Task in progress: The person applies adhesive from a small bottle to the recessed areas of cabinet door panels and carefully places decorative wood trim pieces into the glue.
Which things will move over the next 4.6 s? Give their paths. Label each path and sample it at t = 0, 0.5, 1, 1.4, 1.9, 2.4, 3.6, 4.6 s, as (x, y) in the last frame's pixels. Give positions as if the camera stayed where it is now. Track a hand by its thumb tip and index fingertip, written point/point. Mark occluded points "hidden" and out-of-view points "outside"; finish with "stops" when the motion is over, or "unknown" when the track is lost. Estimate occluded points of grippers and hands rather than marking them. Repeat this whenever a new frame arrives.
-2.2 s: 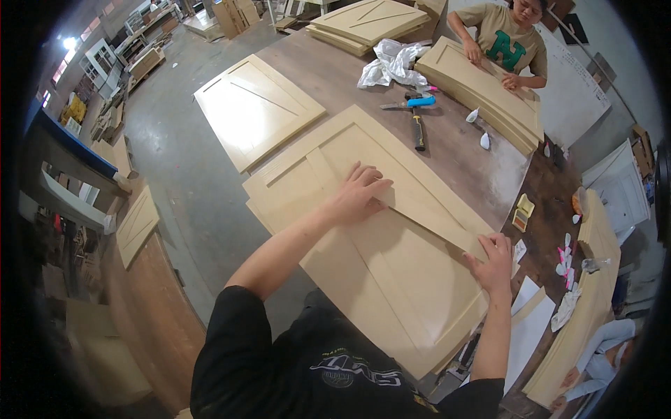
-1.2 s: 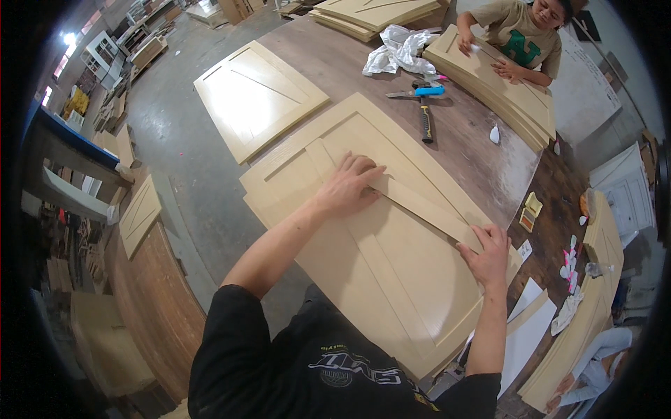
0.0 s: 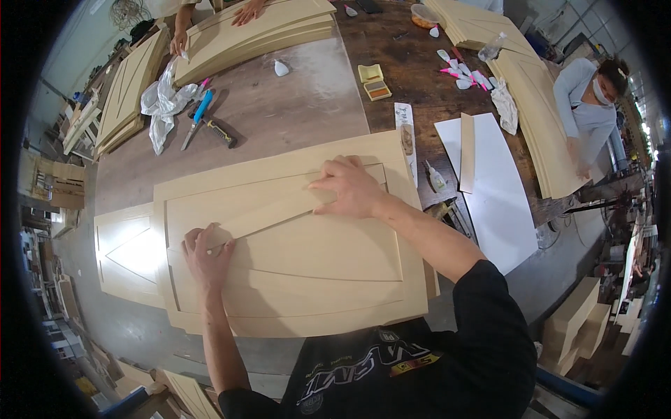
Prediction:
left hand: (228, 243)/(213, 225) (228, 244)/(214, 223) (219, 249)/(208, 234) (200, 257)/(181, 247) (203, 255)/(181, 245) (201, 255)/(180, 245) stops
right hand: (320, 212)/(314, 189) (322, 212)/(314, 188) (363, 172)/(356, 148) (389, 160)/(385, 125) (396, 158)/(389, 124) (396, 157)/(395, 124) (384, 176)/(378, 135) (387, 170)/(399, 131)

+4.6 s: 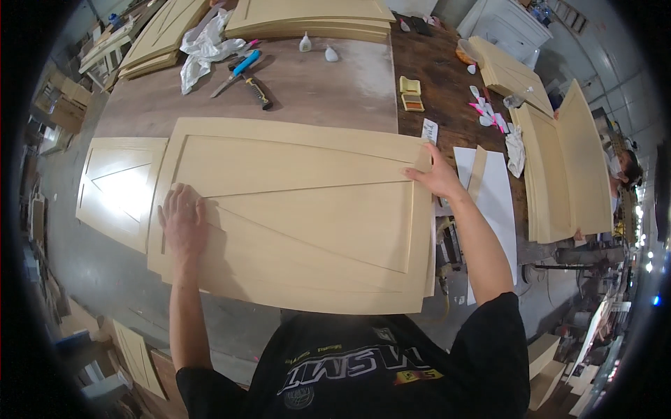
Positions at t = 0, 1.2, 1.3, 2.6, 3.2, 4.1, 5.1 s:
long thin wood trim strip: (301, 179) (299, 175) (298, 175) (301, 182) (301, 182) (301, 182) (288, 175)
beige cabinet door panel: (292, 213) (292, 213) (292, 213) (292, 213) (292, 213) (292, 213) (279, 204)
left hand: (197, 200)/(186, 185) (208, 198)/(194, 184) (208, 198)/(194, 184) (212, 151)/(192, 134) (201, 155)/(186, 136) (226, 143)/(208, 124) (170, 193)/(160, 178)
right hand: (409, 172)/(427, 143) (418, 167)/(422, 136) (418, 167)/(422, 136) (408, 139)/(423, 120) (292, 154)/(302, 126) (406, 135)/(410, 121) (439, 203)/(445, 193)

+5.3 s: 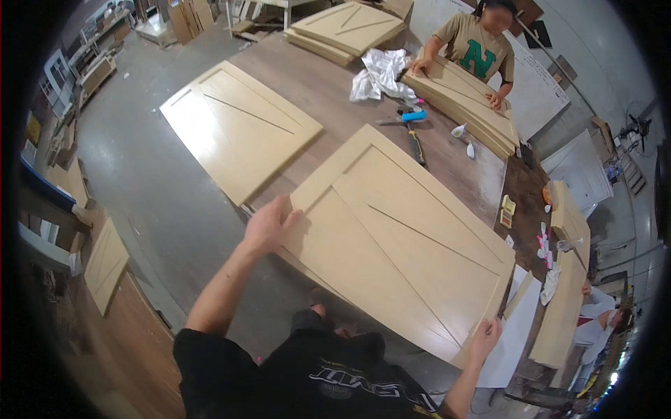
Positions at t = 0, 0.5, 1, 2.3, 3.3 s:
long thin wood trim strip: (429, 230) (366, 265) (318, 215) (236, 95) (247, 110)
beige cabinet door panel: (398, 244) (337, 280) (296, 239) (224, 116) (239, 132)
left hand: (300, 213)/(287, 197) (210, 252)/(225, 248) (199, 211)/(206, 215) (199, 149)/(197, 163) (219, 169)/(222, 183)
right hand: (485, 323)/(492, 317) (434, 361)/(438, 357) (402, 349)/(410, 332) (266, 185)/(299, 178) (239, 287)/(247, 277)

